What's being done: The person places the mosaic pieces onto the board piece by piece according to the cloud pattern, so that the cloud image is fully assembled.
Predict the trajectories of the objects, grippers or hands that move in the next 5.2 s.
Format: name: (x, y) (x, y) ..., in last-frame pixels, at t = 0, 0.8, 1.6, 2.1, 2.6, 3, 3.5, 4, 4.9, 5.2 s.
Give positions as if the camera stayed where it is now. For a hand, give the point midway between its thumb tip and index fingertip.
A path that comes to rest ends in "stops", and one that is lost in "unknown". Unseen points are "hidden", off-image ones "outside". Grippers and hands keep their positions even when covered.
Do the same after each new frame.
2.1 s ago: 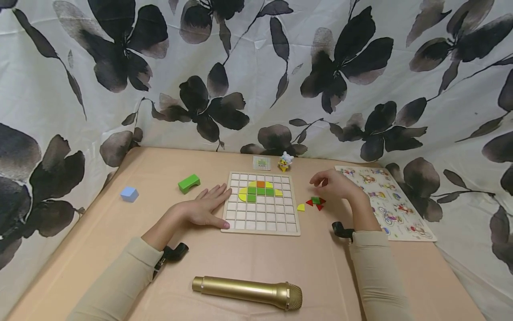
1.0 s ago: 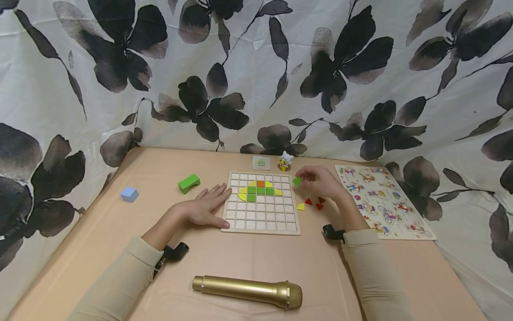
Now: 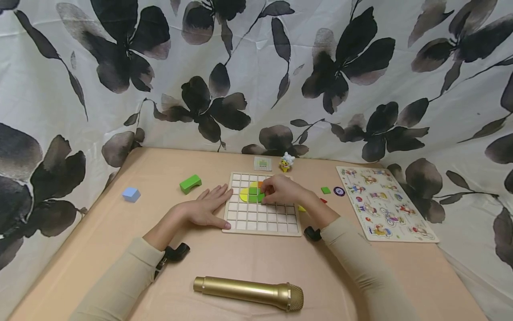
green square tile: (325, 190) hidden (325, 189) (321, 189) (297, 183) (275, 193) (273, 201) stops
yellow quarter-circle tile: (301, 209) (301, 209) (301, 209) (301, 209) (301, 209) (301, 209) (301, 209) (301, 209) (300, 202) (289, 193)
right hand: (260, 200) (288, 174) (323, 190) (321, 187) (298, 182) (276, 195) (271, 201) (295, 201) (300, 202) (289, 193)

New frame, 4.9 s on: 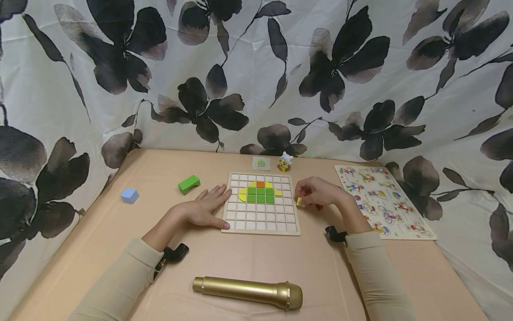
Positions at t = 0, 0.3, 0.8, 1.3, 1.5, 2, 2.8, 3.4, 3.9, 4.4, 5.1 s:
yellow quarter-circle tile: (299, 202) (288, 193) (280, 199) stops
red triangle tile: hidden hidden hidden hidden hidden hidden (320, 199) (309, 189) (270, 192) (251, 207) (252, 208)
right hand: (298, 202) (287, 193) (280, 200) (276, 202) (276, 201) (285, 192) (319, 202) (308, 189) (269, 194) (249, 210) (268, 190)

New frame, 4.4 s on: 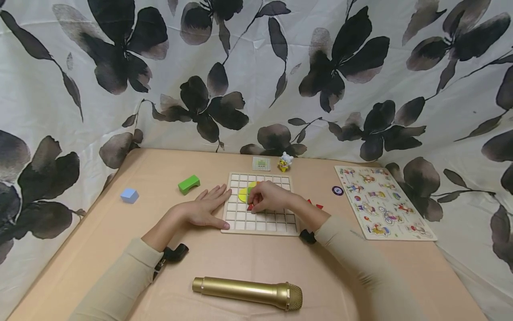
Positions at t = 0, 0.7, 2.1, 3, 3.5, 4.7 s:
red triangle tile: (309, 202) (309, 202) (307, 201) (287, 191) (263, 205) (260, 207)
right hand: (249, 210) (268, 190) (307, 202) (285, 193) (261, 209) (286, 189)

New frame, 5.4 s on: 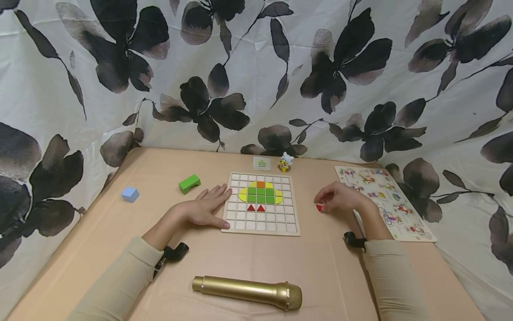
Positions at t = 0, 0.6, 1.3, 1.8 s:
red triangle tile: (319, 207) (312, 204) (275, 200) (271, 208)
right hand: (318, 207) (311, 205) (274, 200) (269, 210)

